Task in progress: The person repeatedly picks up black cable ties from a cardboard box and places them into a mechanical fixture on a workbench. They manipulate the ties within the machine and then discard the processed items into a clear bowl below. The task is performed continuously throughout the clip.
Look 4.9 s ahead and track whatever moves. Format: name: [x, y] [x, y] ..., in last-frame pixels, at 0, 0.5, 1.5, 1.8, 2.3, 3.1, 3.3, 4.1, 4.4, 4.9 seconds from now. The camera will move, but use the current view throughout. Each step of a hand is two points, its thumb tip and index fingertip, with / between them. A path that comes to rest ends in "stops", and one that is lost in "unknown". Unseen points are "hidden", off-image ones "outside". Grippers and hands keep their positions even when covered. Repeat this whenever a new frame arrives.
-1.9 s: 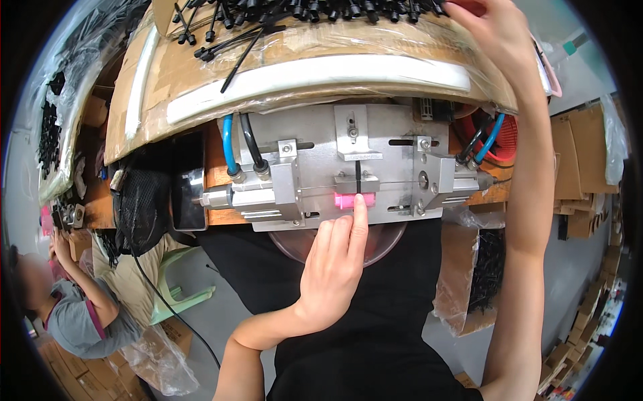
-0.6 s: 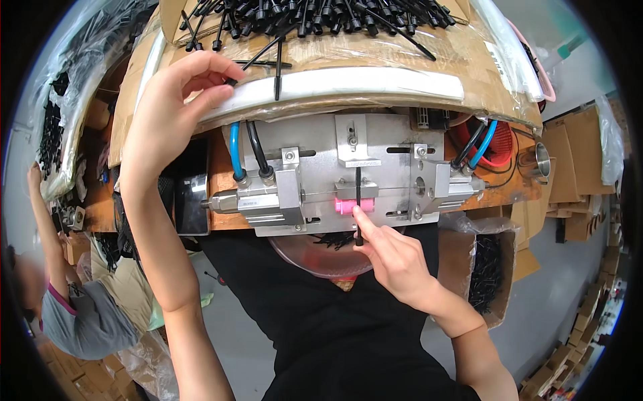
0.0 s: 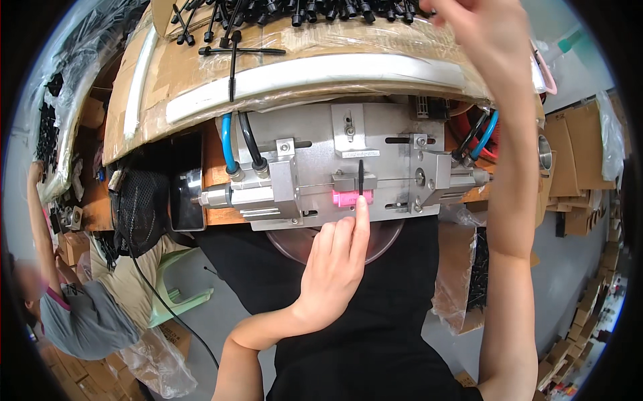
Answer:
black cable tie: [233, 65] [233, 65] [326, 38] [348, 181] [358, 178] hidden hidden hidden hidden hidden
black cable tie: [243, 51] [243, 51] [243, 51] [243, 51] [243, 51] [338, 156] [354, 178] hidden hidden hidden
black cable tie: hidden hidden hidden hidden [550, 59] [356, 195] hidden hidden hidden hidden
black cable tie: hidden hidden hidden hidden [465, 18] [465, 18] [465, 18] [465, 18] [457, 10] [494, 32]
black cable tie: hidden hidden hidden [430, 27] [430, 27] [430, 27] [430, 27] [430, 27] [389, 24] [306, 33]
left hand: [347, 243]/[360, 199] [343, 241]/[357, 194] [280, 86]/[304, 56] [340, 248]/[351, 200] [345, 242]/[362, 195] [296, 229]/[296, 167] [346, 242]/[360, 199] [412, 154]/[442, 101] [425, 47]/[421, 35] [292, 89]/[293, 65]
right hand: outside [477, 189]/[490, 161] outside outside [534, 118]/[535, 96] [427, 186]/[440, 152] [491, 145]/[495, 127] [520, 102]/[520, 94] [466, 37]/[473, 35] [500, 11]/outside

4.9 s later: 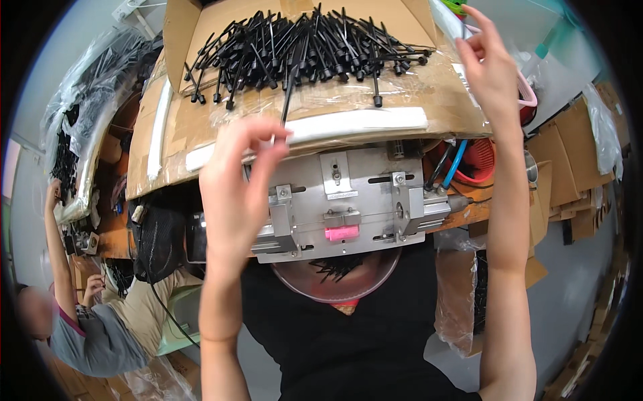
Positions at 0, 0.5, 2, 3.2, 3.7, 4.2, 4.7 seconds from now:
black cable tie: [445, 68] [494, 112] hidden hidden hidden hidden hidden
black cable tie: [287, 102] [345, 214] hidden hidden hidden hidden hidden
black cable tie: [377, 86] [377, 86] [290, 116] hidden hidden hidden hidden
black cable tie: hidden hidden [400, 63] [345, 225] hidden hidden hidden
left hand: [280, 149]/[279, 130] [348, 265]/[349, 228] [281, 159]/[288, 141] [321, 280]/[307, 235] [296, 277]/[278, 232] [285, 259]/[275, 212] [367, 85]/[367, 77]
right hand: [457, 40]/[458, 24] [493, 145]/[492, 126] [408, 65]/[406, 56] [342, 268]/[343, 231] [398, 76]/[395, 67] [364, 57]/[357, 54] outside

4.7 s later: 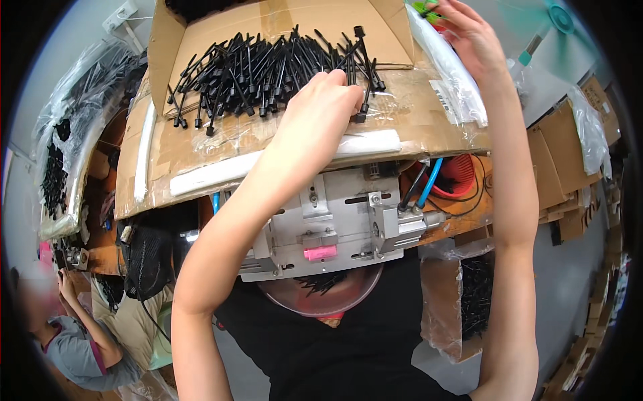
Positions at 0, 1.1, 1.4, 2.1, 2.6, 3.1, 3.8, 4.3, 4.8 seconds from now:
black cable tie: [364, 100] [329, 231] [329, 231] hidden hidden hidden hidden hidden hidden
black cable tie: hidden [475, 64] [487, 139] [329, 245] hidden hidden hidden hidden hidden
black cable tie: hidden [337, 100] [337, 100] [337, 100] [322, 135] [327, 232] hidden hidden hidden
black cable tie: hidden hidden hidden hidden [364, 92] [476, 92] [329, 243] hidden hidden
left hand: [350, 107]/[350, 99] [326, 287]/[328, 249] [325, 286]/[331, 245] [302, 278]/[298, 232] [329, 144]/[329, 131] [334, 282]/[332, 246] [299, 295]/[283, 254] [336, 119]/[338, 95] [267, 105]/[271, 90]
right hand: [447, 6]/[442, 3] [519, 76]/[486, 51] [498, 191]/[494, 156] [334, 285]/[327, 250] [375, 104]/[365, 94] [499, 149]/[490, 112] [331, 283]/[328, 253] [410, 137]/[405, 125] [383, 76]/[395, 75]

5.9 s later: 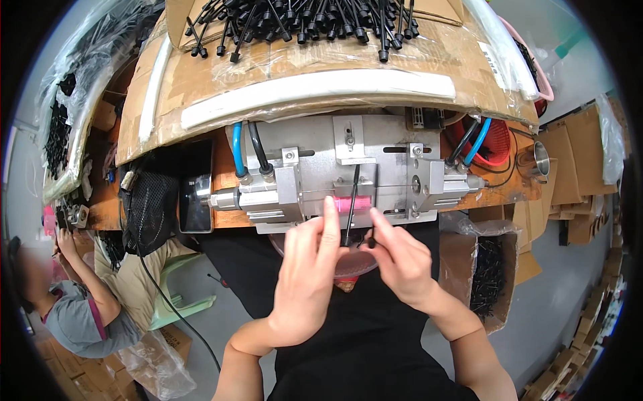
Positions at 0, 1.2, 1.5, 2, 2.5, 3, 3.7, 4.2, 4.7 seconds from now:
black cable tie: [375, 203] [358, 201] hidden hidden hidden hidden hidden hidden hidden
black cable tie: [383, 36] [383, 36] [388, 41] [311, 60] [357, 184] [357, 202] hidden hidden hidden
black cable tie: hidden hidden hidden hidden [521, 5] [375, 202] hidden hidden hidden
black cable tie: hidden hidden hidden [393, 37] [393, 37] [393, 37] [342, 87] [298, 137] [361, 182]
black cable tie: hidden hidden hidden hidden hidden hidden hidden [432, 1] [541, 84]
left hand: [337, 254]/[336, 196] [311, 198]/[331, 141] [393, 61]/[390, 49] [304, 123]/[317, 77] [346, 245]/[359, 201] [340, 249]/[336, 199] [402, 61]/[397, 39] [296, 211]/[303, 147] [354, 239]/[363, 197]
right hand: [366, 246]/[373, 206] [339, 280]/[350, 264] [329, 286]/[337, 278] [437, 42]/[432, 29] [545, 35]/[524, 8] [369, 245]/[375, 210] [451, 52]/[440, 33] [434, 14]/outside [532, 158]/[545, 118]

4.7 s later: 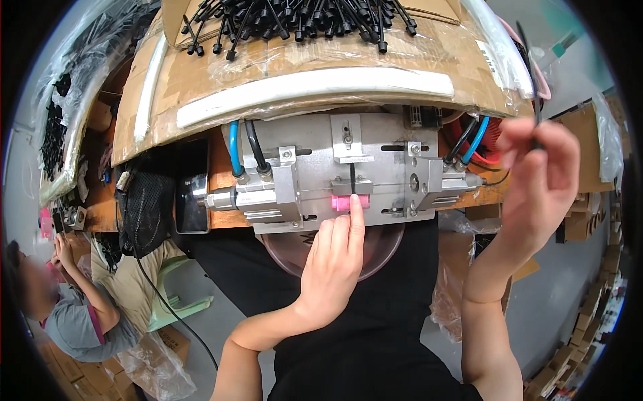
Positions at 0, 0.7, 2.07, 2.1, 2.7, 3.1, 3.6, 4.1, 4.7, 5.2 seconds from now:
black cable tie: [532, 80] [345, 195] hidden hidden hidden hidden hidden hidden hidden hidden
black cable tie: hidden hidden [539, 86] [532, 97] [346, 199] hidden hidden hidden hidden hidden
black cable tie: hidden hidden hidden hidden hidden hidden [253, 8] [339, 189] [346, 221] hidden
black cable tie: hidden hidden hidden hidden hidden hidden [317, 45] [497, 6] [394, 216] [345, 200]
left hand: [348, 238]/[356, 196] [386, 50]/[391, 39] [352, 238]/[350, 196] [352, 237]/[351, 196] [300, 235]/[290, 177] [320, 39]/[330, 20] [222, 30]/[232, 13] [333, 253]/[342, 207] [331, 205]/[357, 152] [278, 52]/[284, 34]
right hand: [523, 154]/[536, 114] [348, 246]/[348, 207] [517, 141]/[522, 122] [506, 154]/[515, 138] [340, 243]/[341, 203] [402, 149]/[407, 119] [338, 43]/[333, 39] [531, 28]/[503, 8] [383, 236]/[390, 205] [345, 244]/[341, 205]

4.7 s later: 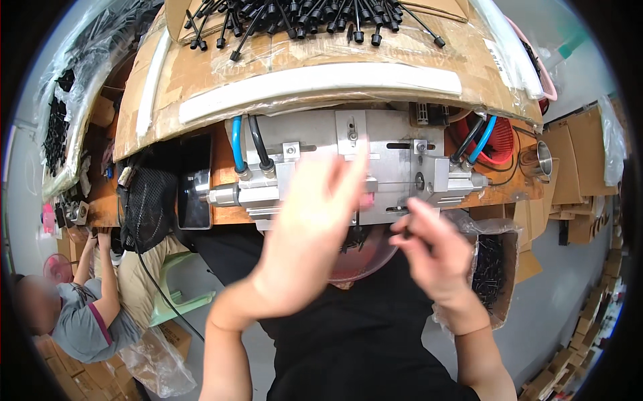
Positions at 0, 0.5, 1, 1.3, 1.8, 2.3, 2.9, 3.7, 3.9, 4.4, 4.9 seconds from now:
black cable tie: [409, 216] [358, 196] [358, 198] hidden hidden hidden hidden hidden hidden hidden hidden
black cable tie: hidden [321, 16] [292, 140] [360, 187] [362, 201] hidden hidden hidden hidden hidden hidden
black cable tie: hidden hidden [347, 27] [366, 89] [385, 200] [357, 198] hidden hidden hidden hidden hidden
black cable tie: hidden hidden [313, 32] [313, 32] [313, 32] [287, 45] [325, 122] [362, 207] hidden hidden hidden
black cable tie: hidden hidden hidden hidden hidden hidden [476, 22] [369, 204] [358, 196] hidden hidden
black cable tie: hidden hidden hidden hidden hidden hidden [305, 27] [305, 27] [305, 27] [310, 51] [353, 200]
black cable tie: [422, 25] [422, 25] [422, 25] [422, 25] [422, 25] [422, 25] [422, 25] [422, 25] [422, 25] [428, 22] [514, 64]
left hand: [344, 201]/[374, 147] [295, 39]/[301, 20] [296, 209]/[283, 138] [355, 246]/[363, 204] [330, 129]/[337, 80] [308, 84]/[304, 66] [342, 247]/[351, 203] [330, 248]/[330, 190] [315, 241]/[314, 185] [314, 66]/[316, 48] [340, 251]/[352, 215]
right hand: [395, 236]/[405, 204] [355, 242]/[354, 201] [360, 27]/[354, 16] outside [381, 244]/[387, 212] [368, 218]/[366, 179] [477, 13]/[466, 0] [363, 245]/[370, 206] [353, 240]/[357, 198] [440, 38]/[445, 23] [539, 105]/[527, 86]

